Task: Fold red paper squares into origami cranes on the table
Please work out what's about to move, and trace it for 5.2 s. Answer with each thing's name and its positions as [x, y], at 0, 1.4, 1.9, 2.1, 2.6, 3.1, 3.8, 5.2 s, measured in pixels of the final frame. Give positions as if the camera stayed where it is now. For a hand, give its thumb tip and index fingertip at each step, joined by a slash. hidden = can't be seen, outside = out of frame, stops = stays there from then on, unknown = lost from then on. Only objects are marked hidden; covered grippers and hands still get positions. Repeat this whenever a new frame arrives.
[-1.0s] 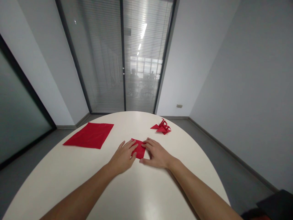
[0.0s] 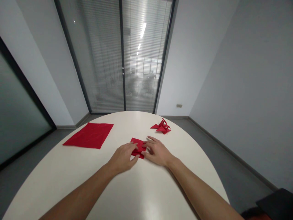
right hand: [143, 153]/[141, 148] [144, 150]/[140, 149] [144, 151]/[139, 146] [142, 154]/[140, 145] [140, 160]/[138, 144] [143, 157]/[141, 142] [142, 157]/[139, 149] [145, 152]/[143, 153]

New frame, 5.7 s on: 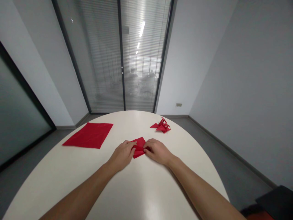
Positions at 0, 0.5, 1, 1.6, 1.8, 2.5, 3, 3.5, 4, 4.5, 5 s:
left hand: [133, 148]/[137, 144] [132, 149]/[138, 145] [133, 151]/[139, 148] [135, 151]/[138, 143] [133, 150]/[138, 143] [137, 151]/[139, 146] [138, 151]/[140, 148] [137, 154]/[139, 145] [138, 155]/[138, 142] [141, 157]/[139, 143] [139, 154]/[140, 141]
right hand: [146, 150]/[144, 151] [148, 149]/[143, 150] [148, 150]/[139, 150] [145, 151]/[142, 154] [145, 152]/[144, 156] [146, 156]/[150, 160] [145, 148]/[140, 145] [143, 156]/[138, 145] [144, 159]/[138, 146] [144, 155]/[139, 142] [144, 151]/[140, 139]

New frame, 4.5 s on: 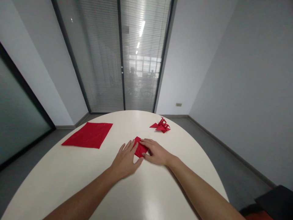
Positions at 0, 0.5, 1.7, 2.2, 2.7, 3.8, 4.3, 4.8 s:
small folded red origami paper: [140, 148] [141, 149] [140, 151] [141, 152] [141, 153] [142, 152] [142, 153] [142, 155]
left hand: [141, 157]/[139, 143] [139, 154]/[140, 141] [138, 154]/[141, 142] [137, 149]/[138, 146] [134, 146]/[135, 146] stops
right hand: [144, 155]/[139, 142] [144, 151]/[140, 139] [149, 151]/[145, 150] [148, 145]/[148, 145] [146, 147]/[147, 146] [146, 144]/[147, 143] [146, 143]/[146, 143] [145, 147]/[145, 145]

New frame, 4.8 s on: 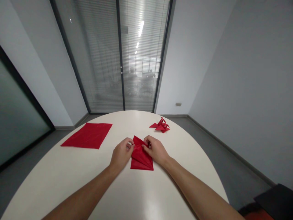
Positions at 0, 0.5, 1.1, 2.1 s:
left hand: [133, 145]/[133, 145] [133, 142]/[133, 140] [131, 140]/[131, 137] [136, 151]/[138, 144]
right hand: [145, 146]/[145, 145] [142, 148]/[139, 147] [138, 159]/[137, 149] [143, 148]/[140, 147]

